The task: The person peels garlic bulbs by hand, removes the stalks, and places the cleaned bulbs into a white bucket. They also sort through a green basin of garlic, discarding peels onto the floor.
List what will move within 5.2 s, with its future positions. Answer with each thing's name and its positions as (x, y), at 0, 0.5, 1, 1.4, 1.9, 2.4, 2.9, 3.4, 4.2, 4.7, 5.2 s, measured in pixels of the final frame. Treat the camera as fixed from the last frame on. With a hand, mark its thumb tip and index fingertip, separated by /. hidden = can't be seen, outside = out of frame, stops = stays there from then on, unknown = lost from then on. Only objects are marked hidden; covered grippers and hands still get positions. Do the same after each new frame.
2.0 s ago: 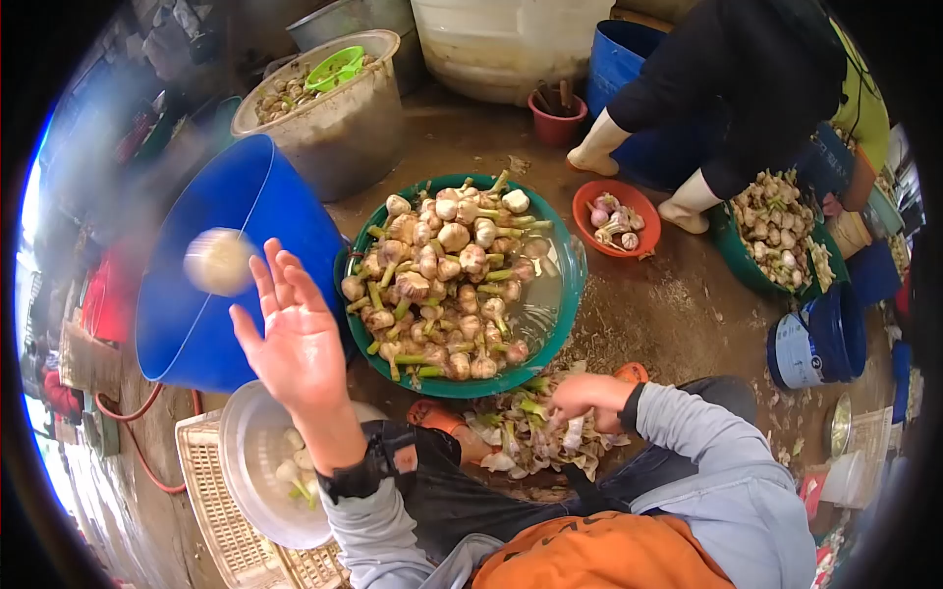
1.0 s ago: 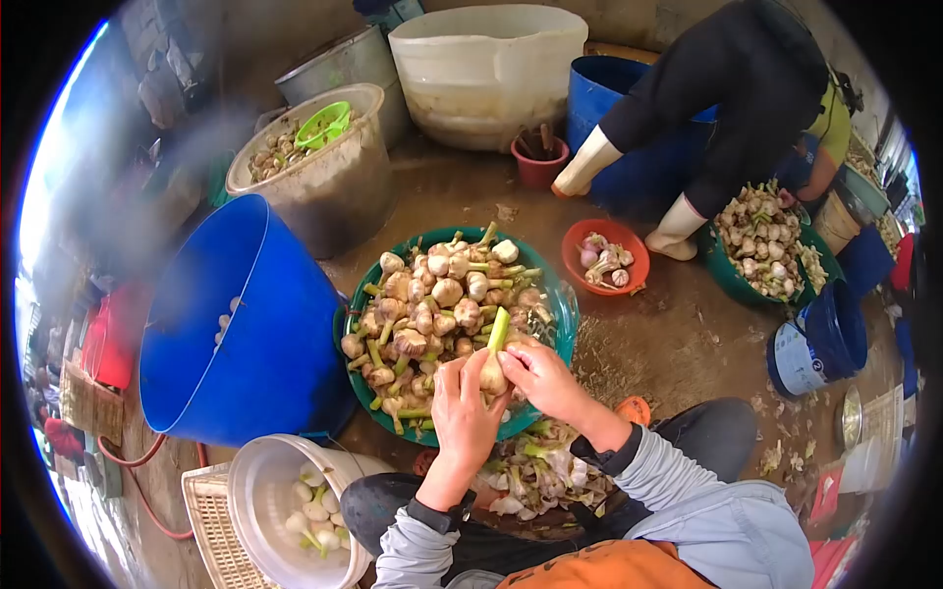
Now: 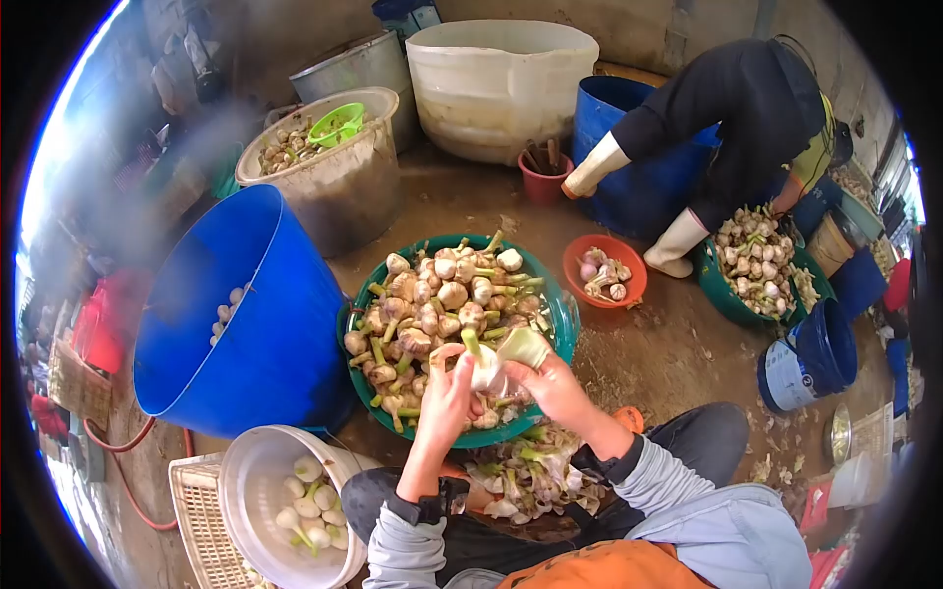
garlic bulb with stalk: (485, 370) (448, 373) (401, 384) hidden hidden hidden hidden hidden hidden hidden hidden
garlic bulb with stalk: hidden hidden hidden hidden (517, 344) (512, 367) (491, 369) (493, 380) (367, 400) (144, 323) hidden
left hand: (465, 357)/(462, 356) (424, 358)/(438, 348) (365, 368)/(381, 354) (336, 421)/(322, 395) (523, 375)/(500, 329) (521, 394)/(481, 331) (495, 372)/(478, 339) (508, 381)/(485, 357) (339, 386)/(347, 367) (164, 324)/(131, 305) (541, 374)/(503, 329)
right hand: (511, 363)/(497, 350) (553, 327)/(543, 346) (514, 318)/(514, 319) (499, 369)/(498, 361) (527, 345)/(505, 337) (540, 341)/(518, 335) (516, 360)/(512, 363) (540, 337)/(520, 333) (539, 390)/(541, 393) (507, 365)/(510, 357) (524, 341)/(515, 335)

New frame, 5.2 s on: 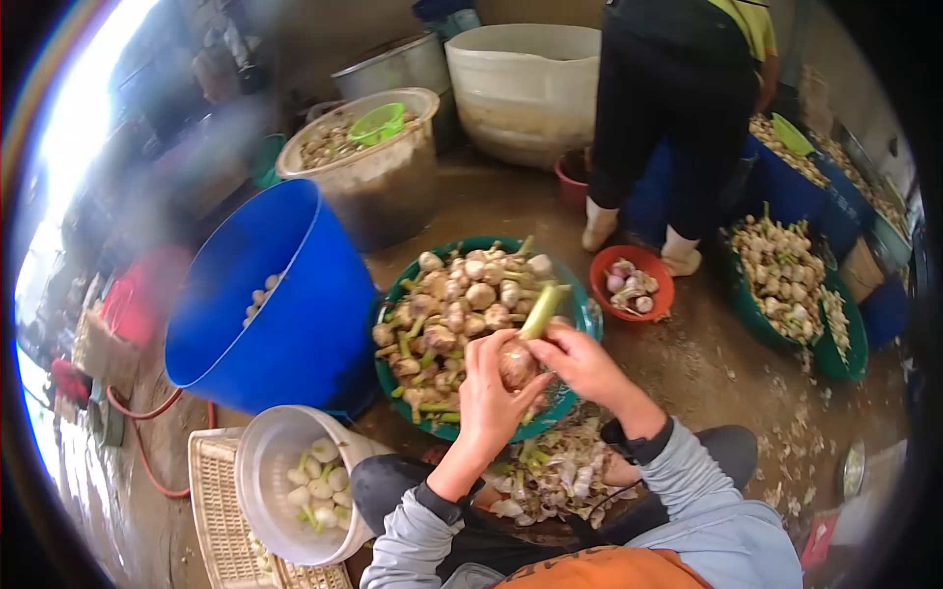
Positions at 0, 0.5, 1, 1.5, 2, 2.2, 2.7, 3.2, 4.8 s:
garlic bulb with stalk: (517, 361) (508, 368) (497, 373) (512, 398) (456, 364) (472, 371) (456, 366) (382, 380) hidden
left hand: (546, 378)/(512, 332) (525, 391)/(487, 339) (516, 381)/(492, 350) (524, 409)/(519, 377) (438, 351)/(462, 339) (445, 351)/(466, 342) (436, 353)/(457, 339) (349, 367)/(357, 342) (484, 362)/(481, 327)
right hand: (533, 345)/(527, 339) (542, 352)/(524, 352) (527, 362)/(517, 368) (558, 342)/(545, 350) (536, 425)/(536, 417) (499, 366)/(495, 350) (526, 445)/(518, 438) (509, 403)/(504, 401) (515, 368)/(505, 365)

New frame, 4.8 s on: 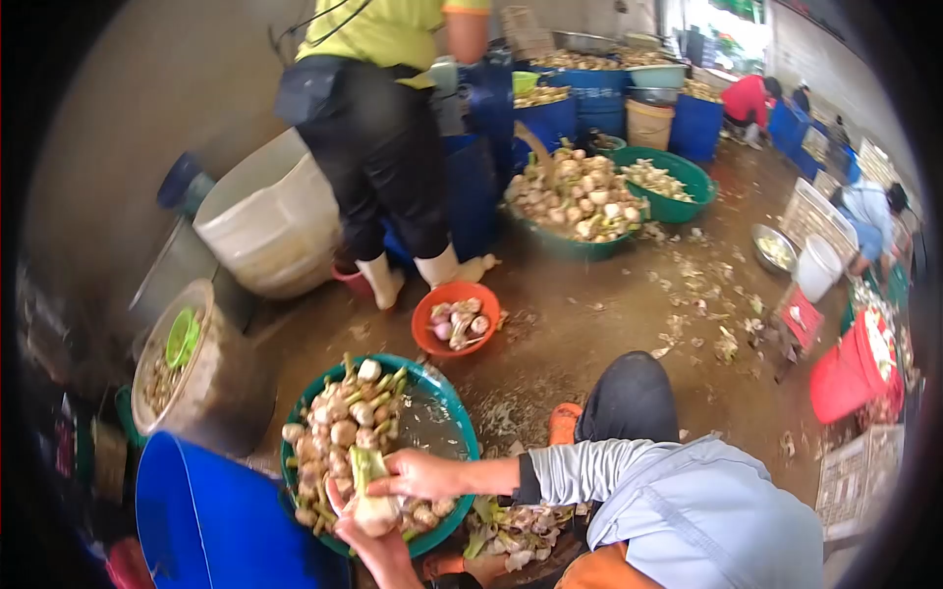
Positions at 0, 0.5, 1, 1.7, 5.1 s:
garlic bulb with stalk: (374, 508) (368, 508) (392, 496) (354, 520) hidden
left hand: (344, 506)/(331, 478) (335, 518)/(365, 486) (384, 506)/(361, 484) (324, 514)/(331, 495) (447, 450)/(445, 433)
right hand: (370, 493)/(367, 493) (388, 488)/(376, 487) (394, 438)/(387, 450) (371, 502)/(362, 494) (423, 478)/(414, 479)

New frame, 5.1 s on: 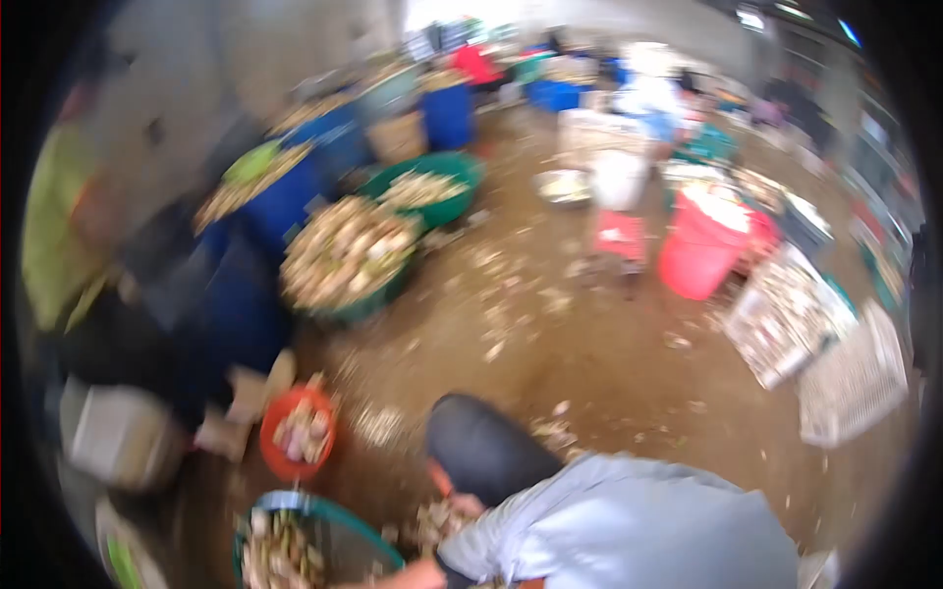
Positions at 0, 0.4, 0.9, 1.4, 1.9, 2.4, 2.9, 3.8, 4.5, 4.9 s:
left hand: (327, 585)/(318, 569) outside outside unknown
right hand: outside outside outside (385, 588)/(368, 576) outside outside outside outside outside outside

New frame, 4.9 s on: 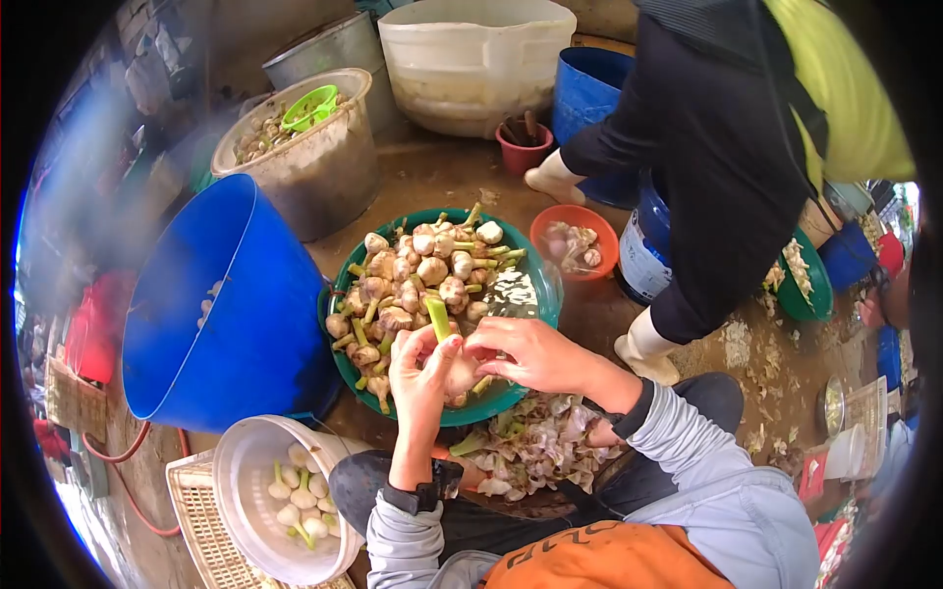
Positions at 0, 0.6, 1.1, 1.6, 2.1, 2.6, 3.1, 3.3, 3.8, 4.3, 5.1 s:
garlic bulb with stalk: (455, 368) (451, 371) (451, 377) (422, 363) hidden hidden hidden hidden hidden hidden hidden
garlic bulb with stalk: hidden hidden hidden hidden (478, 309) (484, 308) (508, 409) (526, 420) (507, 429) (514, 409) (346, 442)
left hand: (455, 342)/(449, 330) (447, 340)/(447, 329) (441, 342)/(449, 330) (385, 325)/(407, 308) (268, 423)/(251, 394) (500, 338)/(472, 279) (535, 430)/(508, 373) (543, 426)/(503, 367) (478, 413)/(501, 398) (491, 411)/(495, 394) (298, 436)/(315, 412)
right hand: (482, 368)/(477, 356) (480, 376)/(472, 364) (482, 373)/(470, 363) (507, 400)/(496, 388) (492, 325)/(483, 321) (491, 294)/(469, 284) (536, 391)/(512, 380) (545, 395)/(517, 401) (545, 415)/(526, 412) (559, 352)/(547, 371) (490, 366)/(475, 359)

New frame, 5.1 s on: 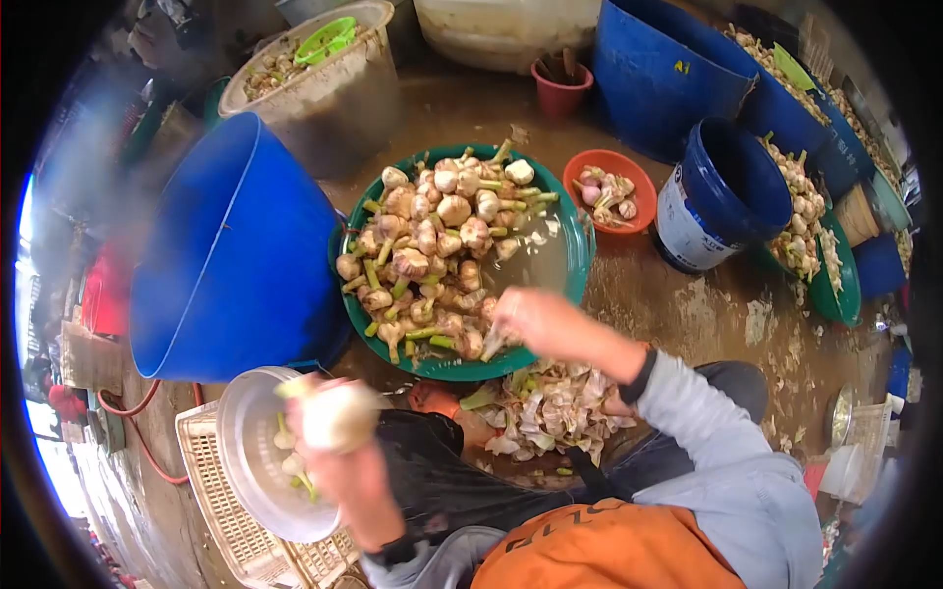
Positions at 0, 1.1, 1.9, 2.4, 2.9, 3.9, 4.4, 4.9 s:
garlic bulb with stalk: hidden (539, 409) (509, 410) (534, 430) (487, 388) (434, 383) (282, 411) hidden
left hand: (288, 411)/(306, 383) (561, 431)/(534, 369) (473, 397)/(512, 376) (542, 416)/(517, 372) (490, 379)/(453, 356) (407, 371)/(422, 346) (245, 416)/(234, 408) (484, 360)/(447, 313)
right hand: (510, 328)/(493, 319) (568, 395)/(562, 376) (551, 409)/(526, 402) (602, 337)/(583, 362) (545, 397)/(550, 384) (585, 367)/(580, 373) (500, 353)/(494, 351) (498, 297)/(482, 287)

